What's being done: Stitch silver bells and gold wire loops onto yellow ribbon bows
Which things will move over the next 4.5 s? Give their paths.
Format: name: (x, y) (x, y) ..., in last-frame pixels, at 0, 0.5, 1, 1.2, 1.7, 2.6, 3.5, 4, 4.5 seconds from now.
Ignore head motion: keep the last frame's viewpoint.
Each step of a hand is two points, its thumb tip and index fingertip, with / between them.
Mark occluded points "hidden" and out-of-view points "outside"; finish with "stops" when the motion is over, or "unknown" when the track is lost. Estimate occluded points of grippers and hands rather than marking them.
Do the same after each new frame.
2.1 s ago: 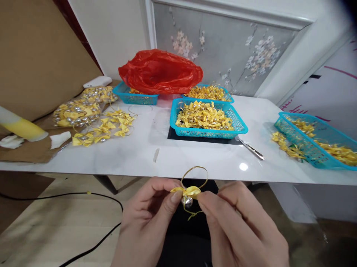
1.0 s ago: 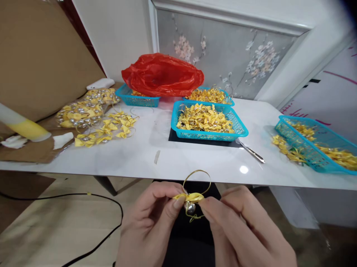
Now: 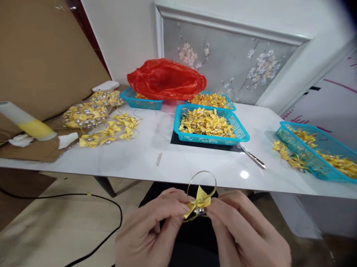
yellow ribbon bow with silver bell and gold loop: (199, 204) (197, 203) (197, 204) (196, 204) (193, 197) (188, 196) (182, 221) (185, 232) (185, 226)
needle with yellow thread: (192, 217) (192, 218) (192, 217) (192, 215) (203, 191) (211, 217) (184, 239) (195, 187) (213, 175)
left hand: (180, 207)/(194, 214) (182, 203)/(192, 208) (191, 207)/(192, 203) (189, 204)/(192, 202) (187, 198)/(194, 199) (187, 194)/(185, 199) (178, 216)/(185, 232) (186, 223)/(183, 226) (186, 225)/(181, 226)
right hand: (214, 205)/(206, 214) (212, 202)/(203, 208) (210, 205)/(200, 211) (210, 205)/(197, 208) (221, 201)/(210, 190) (218, 201)/(213, 226) (183, 204)/(183, 220) (211, 140)/(215, 150) (241, 139)/(248, 139)

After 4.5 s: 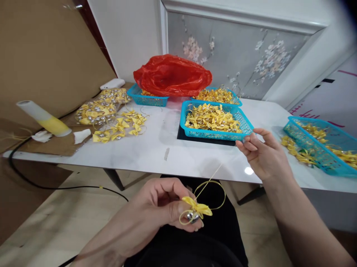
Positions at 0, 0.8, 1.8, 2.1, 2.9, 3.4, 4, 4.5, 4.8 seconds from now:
yellow ribbon bow with silver bell and gold loop: (196, 208) (200, 211) (206, 206) (206, 212) (206, 214) (209, 199) (205, 194) (201, 196) (207, 205)
needle with yellow thread: (219, 168) (220, 171) (212, 190) (236, 179) (243, 176) (223, 181) (224, 209) (225, 237) (206, 188)
left hand: (197, 207)/(192, 209) (197, 204)/(194, 208) (210, 214)/(211, 200) (207, 223)/(205, 206) (206, 228)/(205, 208) (220, 213)/(210, 198) (212, 205)/(207, 195) (209, 202)/(201, 193) (208, 205)/(203, 204)
right hand: (247, 132)/(254, 132) (256, 144)/(259, 141) (220, 185)/(214, 189) (286, 138)/(289, 133) (267, 148)/(262, 149) (221, 196)/(217, 205) (211, 185)/(210, 207) (207, 200)/(198, 204) (212, 184)/(211, 197)

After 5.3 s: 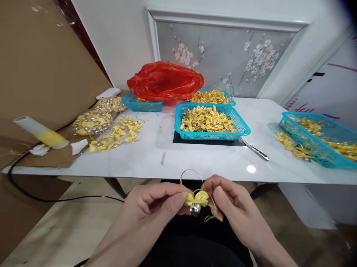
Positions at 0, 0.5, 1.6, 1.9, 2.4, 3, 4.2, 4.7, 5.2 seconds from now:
yellow ribbon bow with silver bell and gold loop: (196, 201) (193, 192) (198, 201) (187, 197) (169, 184) (183, 178) (187, 158) stops
needle with yellow thread: (211, 210) (210, 194) (216, 219) (210, 218) (201, 195) (202, 194) hidden (225, 162) (189, 170)
left hand: (191, 194)/(197, 197) (187, 187)/(192, 198) (201, 205)/(198, 196) (186, 191)/(188, 182) (178, 189)/(177, 176) (197, 189)/(183, 160) (181, 156)/(190, 149) (207, 148)/(214, 153) (182, 164)/(182, 177)
right hand: (207, 186)/(201, 197) (194, 203)/(195, 199) (203, 181)/(204, 198) (205, 186)/(199, 196) (207, 186)/(199, 179) (192, 160)/(190, 170) unknown

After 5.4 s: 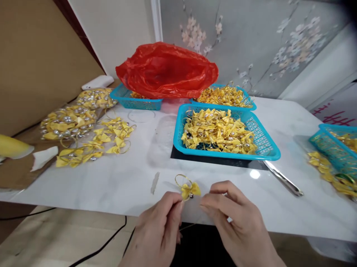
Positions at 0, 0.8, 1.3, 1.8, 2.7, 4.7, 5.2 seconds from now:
yellow ribbon bow with silver bell and gold loop: (189, 189) (189, 189) (188, 190) (188, 185) (191, 186) (181, 192) (187, 195)
needle with yellow thread: (190, 223) (187, 226) (188, 227) (198, 208) (211, 181) hidden hidden
left hand: (179, 205)/(183, 215) (184, 197)/(190, 203) (183, 187)/(186, 199) (184, 190)/(189, 204) (174, 178)/(174, 173) (170, 190)/(184, 197) (176, 191)/(189, 198)
right hand: (210, 203)/(201, 210) (198, 196)/(188, 188) (202, 194)/(187, 192) (198, 191)/(185, 188) (219, 177)/(216, 186) unknown

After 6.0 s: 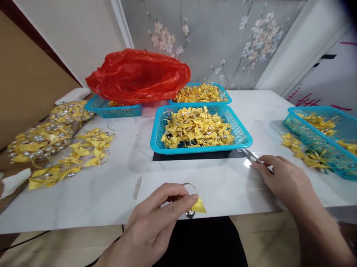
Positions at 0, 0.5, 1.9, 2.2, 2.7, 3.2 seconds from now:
yellow ribbon bow with silver bell and gold loop: (192, 205) (193, 213) (186, 232) stops
silver metal thread snips: (257, 162) (248, 199) (204, 226) stops
left hand: (172, 207)/(201, 199) (175, 204)/(194, 214) (179, 222)/(184, 232) (178, 222)/(184, 232) (181, 220)/(184, 231) (181, 220)/(184, 231)
right hand: (255, 162)/(257, 163) (254, 206)/(244, 205) (208, 229)/(207, 214) (210, 229)/(208, 214) (209, 232)/(208, 215) (208, 233)/(207, 216)

